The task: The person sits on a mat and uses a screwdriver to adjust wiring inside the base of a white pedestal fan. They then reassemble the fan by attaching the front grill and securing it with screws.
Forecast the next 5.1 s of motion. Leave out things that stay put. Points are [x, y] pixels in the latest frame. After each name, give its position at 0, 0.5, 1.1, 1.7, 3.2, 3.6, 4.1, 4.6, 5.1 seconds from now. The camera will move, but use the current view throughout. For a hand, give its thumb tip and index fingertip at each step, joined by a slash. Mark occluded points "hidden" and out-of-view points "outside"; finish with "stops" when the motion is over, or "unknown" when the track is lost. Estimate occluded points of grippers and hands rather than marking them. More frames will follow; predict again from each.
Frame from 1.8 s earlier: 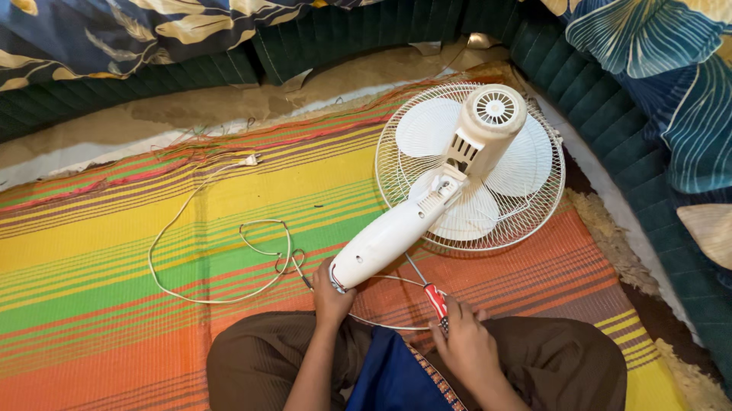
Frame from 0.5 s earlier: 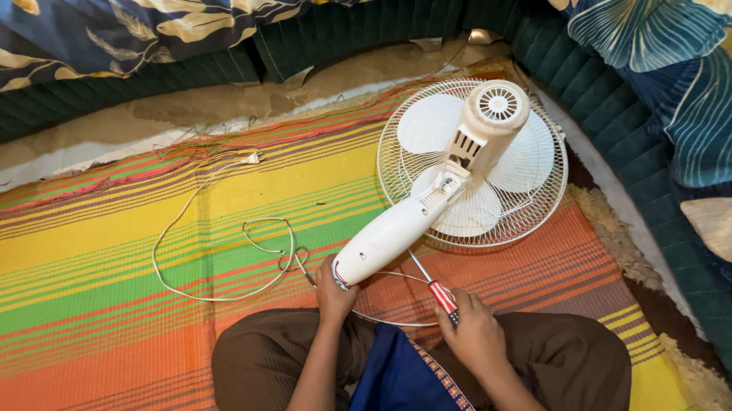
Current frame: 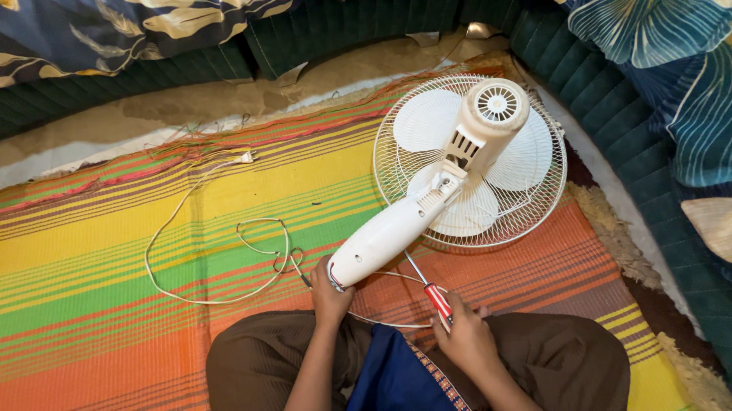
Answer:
right hand: [436, 319]/[448, 297] [434, 319]/[445, 300] [436, 312]/[429, 307] [435, 310]/[446, 296] [443, 299]/[431, 301] [431, 321]/[445, 291] [435, 313]/[443, 292] [430, 312]/[438, 293] [438, 306]/[432, 296]

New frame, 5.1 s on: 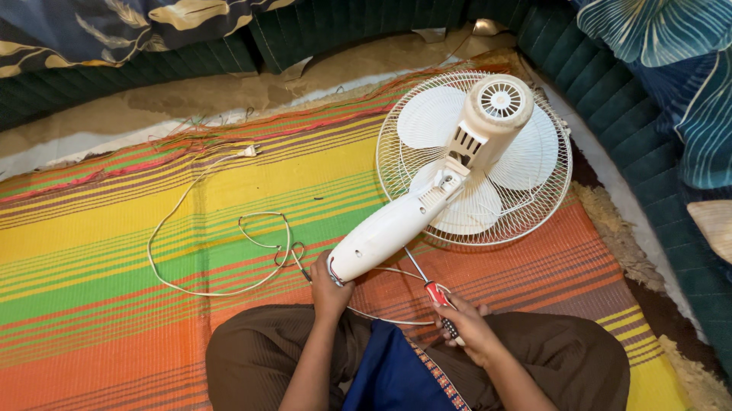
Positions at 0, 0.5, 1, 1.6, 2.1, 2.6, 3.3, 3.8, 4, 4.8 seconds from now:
right hand: [438, 305]/[432, 294] [434, 306]/[447, 290] [438, 302]/[444, 292] [446, 296]/[435, 292] [437, 303]/[447, 288] [428, 316]/[439, 291] [426, 308]/[426, 302] [434, 314]/[447, 294] [430, 312]/[442, 298] [426, 310]/[427, 300]

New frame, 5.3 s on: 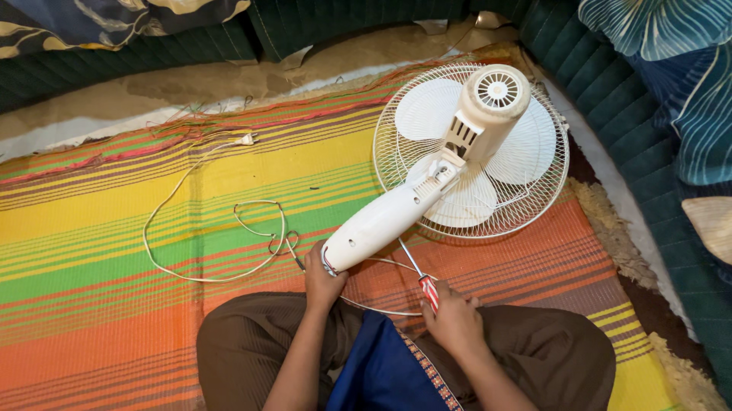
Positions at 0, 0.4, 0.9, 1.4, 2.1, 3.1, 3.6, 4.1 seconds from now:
screwdriver with stars-and-stripes handle: [428, 285] [421, 283] [418, 283] [419, 285] [415, 288] [447, 232] [435, 226] [440, 230]
right hand: [424, 304]/[438, 287] [415, 298]/[416, 290] [413, 293]/[413, 299] [412, 309]/[431, 287] [408, 310]/[408, 302] [450, 255]/[463, 232] [434, 242]/[443, 231] [454, 243]/[452, 233]

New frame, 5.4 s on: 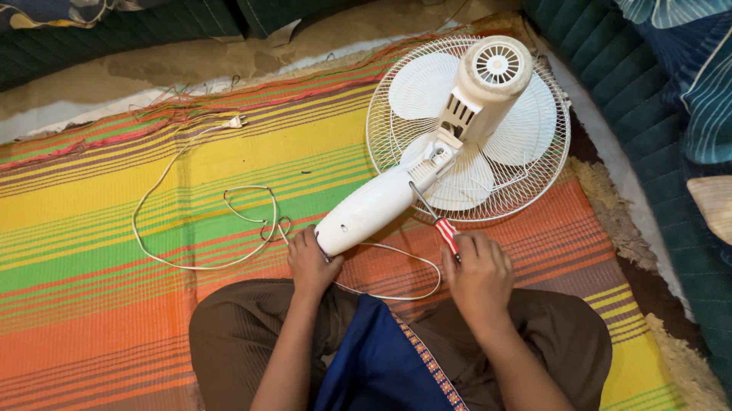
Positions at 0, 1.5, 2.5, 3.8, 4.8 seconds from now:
white pedestal fan: [438, 153] [433, 155] [436, 153] [425, 143] [420, 147]
screwdriver with stars-and-stripes handle: [443, 226] [437, 235] [444, 231] [416, 241] [331, 295]
left hand: [339, 259]/[313, 227] [336, 255]/[310, 223] [334, 246]/[293, 218] [315, 238]/[298, 210] [317, 244]/[294, 216]
right hand: [446, 248]/[458, 241] [443, 251]/[458, 242] [452, 248]/[453, 249] [419, 266]/[438, 256] [341, 326]/[356, 307]

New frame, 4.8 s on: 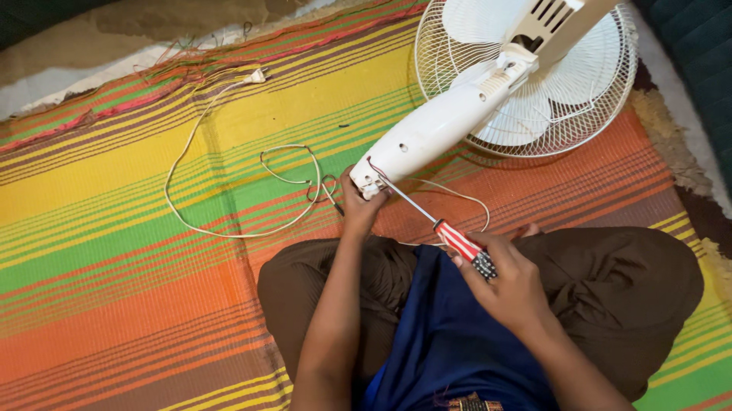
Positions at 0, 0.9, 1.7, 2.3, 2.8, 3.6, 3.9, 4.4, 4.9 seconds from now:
screwdriver with stars-and-stripes handle: [444, 229] [400, 229] [397, 217] [387, 207] [402, 229] [409, 243] [421, 238] [428, 245] [460, 255]
left hand: [389, 191]/[361, 166] [389, 188]/[360, 178] [390, 188]/[359, 178] [391, 187]/[359, 178] [394, 195]/[356, 174] [391, 196]/[357, 168] [397, 197]/[362, 170] [391, 213]/[371, 172] [399, 215]/[373, 172]
right hand: [460, 259]/[475, 238] [408, 264]/[415, 236] [404, 246]/[413, 223] [387, 226]/[411, 212] [410, 253]/[427, 244] [440, 254]/[408, 265] [443, 265]/[434, 260] [452, 278]/[455, 251] [498, 286]/[495, 262]

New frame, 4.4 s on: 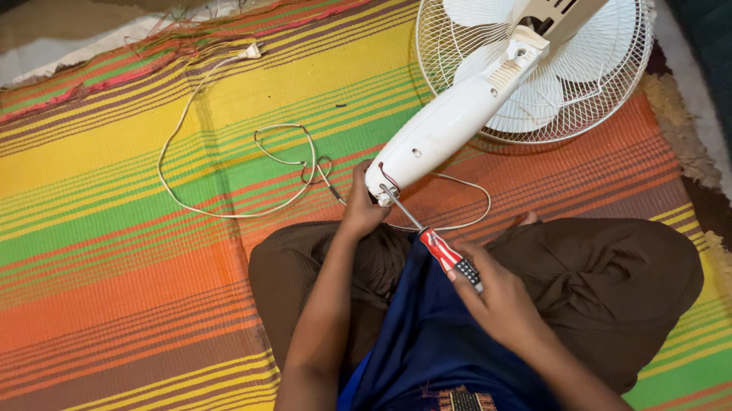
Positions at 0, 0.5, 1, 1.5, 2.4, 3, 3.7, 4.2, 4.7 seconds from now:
screwdriver with stars-and-stripes handle: [430, 239] [464, 250] [485, 198] [465, 207] stops
left hand: [393, 203]/[372, 160] [401, 205]/[375, 160] [405, 191]/[373, 178] [402, 190]/[379, 194] [376, 183]/[384, 196] [395, 188]/[376, 190] [399, 190]/[380, 185] [376, 192]/[380, 194] [393, 188]/[383, 195]
right hand: [455, 273]/[458, 246] [501, 284]/[499, 258] [521, 200]/[513, 191] [494, 210]/[484, 195] stops

